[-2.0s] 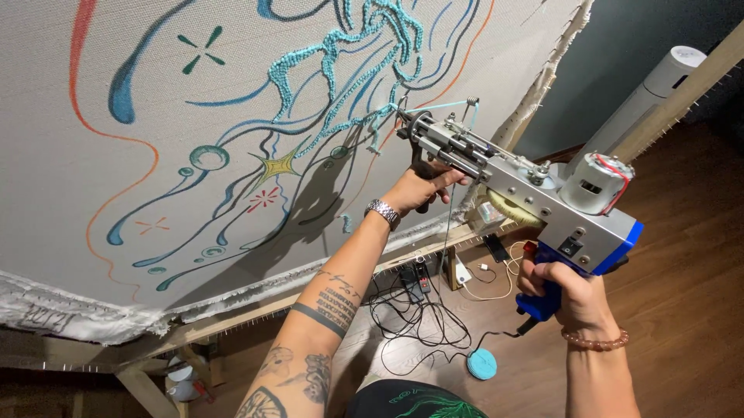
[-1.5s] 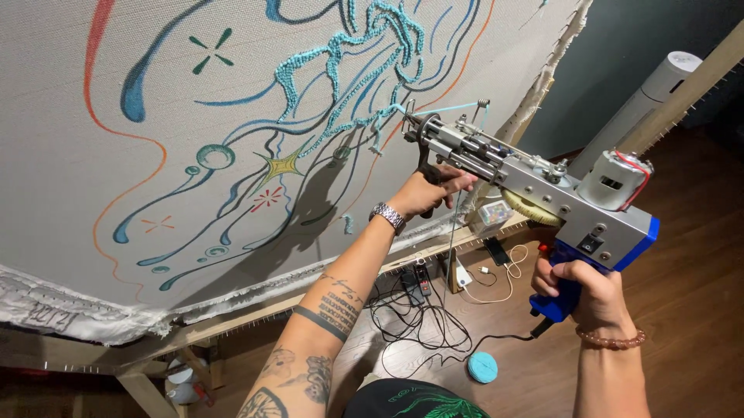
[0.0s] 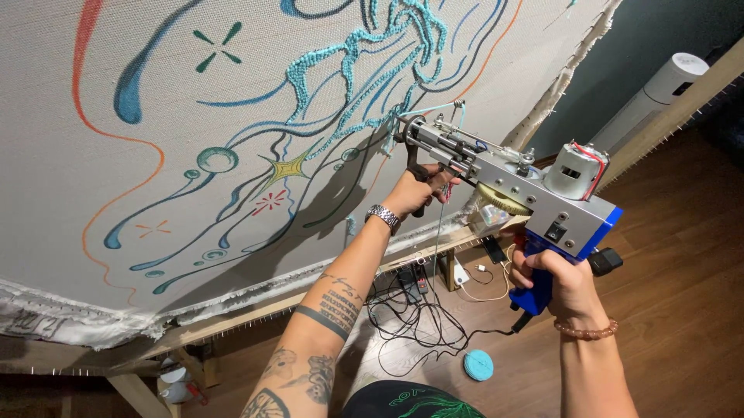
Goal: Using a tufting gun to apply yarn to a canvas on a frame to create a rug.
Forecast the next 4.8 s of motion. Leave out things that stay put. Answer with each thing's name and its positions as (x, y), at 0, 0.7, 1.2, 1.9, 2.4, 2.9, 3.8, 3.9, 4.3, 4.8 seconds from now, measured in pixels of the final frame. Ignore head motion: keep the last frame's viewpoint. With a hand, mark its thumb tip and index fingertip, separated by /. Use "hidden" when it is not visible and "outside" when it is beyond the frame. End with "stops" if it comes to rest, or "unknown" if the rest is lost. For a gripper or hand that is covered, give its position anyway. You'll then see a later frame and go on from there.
blue and silver tufting gun: (525, 195) (483, 179) (477, 174) (542, 185) (569, 196) (571, 200) (552, 220) (549, 222) (542, 222) (516, 213)
short turquoise yarn scrap: (350, 226) (350, 226) (350, 226) (350, 226) (350, 226) (346, 220) (342, 213) (343, 212) hidden hidden
left hand: (452, 172)/(452, 178) (432, 151)/(426, 158) (425, 146)/(424, 147) (460, 174)/(470, 178) (453, 170)/(455, 166) (373, 123)/(370, 124) (355, 212)/(340, 228) (356, 210)/(347, 223) (381, 246)/(386, 232) (438, 211)/(442, 206)
right hand: (524, 263)/(530, 246) (476, 231)/(475, 224) (469, 224)/(465, 211) (560, 262)/(549, 225) (583, 277)/(573, 231) (582, 278)/(559, 234) (568, 292)/(547, 250) (570, 294)/(543, 252) (565, 293)/(543, 250) (548, 277)/(530, 243)

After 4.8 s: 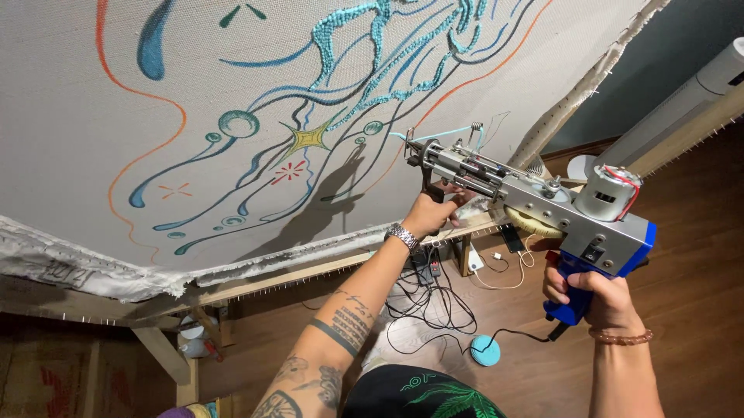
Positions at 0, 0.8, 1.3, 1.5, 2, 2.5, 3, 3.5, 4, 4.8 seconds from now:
blue and silver tufting gun: (546, 211) (560, 204) (563, 182) (562, 179) (568, 183) (570, 188) (572, 183) (563, 172) (513, 168) (496, 172)
left hand: (461, 202)/(465, 197) (474, 184)/(477, 187) (479, 163)/(477, 173) (479, 162)/(478, 172) (483, 159)/(480, 173) (473, 172)/(480, 174) (485, 162)/(481, 173) (479, 153)/(479, 165) (449, 144)/(443, 138) (441, 140)/(437, 146)
right hand: (576, 283)/(560, 244) (576, 276)/(567, 249) (573, 258)/(568, 231) (573, 258)/(567, 229) (577, 259)/(572, 226) (584, 265)/(576, 233) (587, 261)/(577, 223) (577, 248)/(566, 203) (509, 225)/(498, 208) (489, 230)/(478, 205)

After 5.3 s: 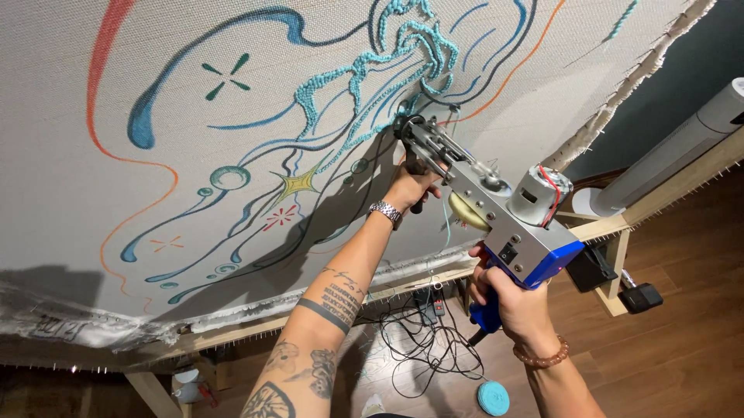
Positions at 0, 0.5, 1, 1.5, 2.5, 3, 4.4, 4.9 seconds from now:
blue and silver tufting gun: (491, 212) (529, 220) (567, 243) (575, 248) (568, 234) (534, 220) (521, 217) (593, 246)
left hand: (447, 167)/(440, 174) (457, 189)/(460, 192) (482, 212)/(482, 217) (490, 226)/(490, 224) (488, 219)/(486, 224) (467, 193)/(467, 196) (451, 189)/(447, 190) (489, 214)/(494, 221)
right hand: (485, 277)/(475, 252) (530, 295)/(524, 269) (576, 336)/(564, 298) (591, 342)/(581, 293) (580, 329)/(558, 280) (538, 298)/(527, 286) (518, 287)/(518, 272) (609, 343)/(598, 284)

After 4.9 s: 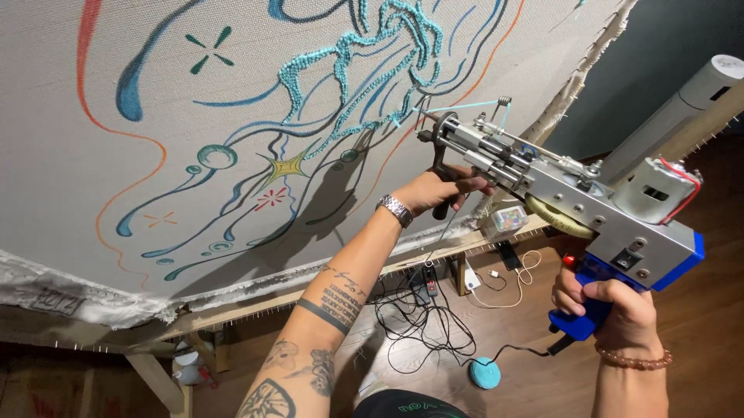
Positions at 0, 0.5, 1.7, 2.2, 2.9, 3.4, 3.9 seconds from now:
blue and silver tufting gun: (578, 207) (599, 218) (556, 204) (553, 209) (553, 207) (561, 206) (557, 201)
left hand: (480, 183)/(485, 192) (391, 127)/(404, 128) (452, 185)/(462, 191) (458, 196)/(463, 201) (451, 193)/(458, 186) (461, 196)/(464, 202) (461, 195)/(461, 190)
right hand: (594, 293)/(583, 240) (605, 307)/(600, 251) (571, 261)/(570, 245) (548, 267)/(551, 264) (557, 269)/(551, 258) (566, 269)/(566, 258) (559, 262)/(556, 253)

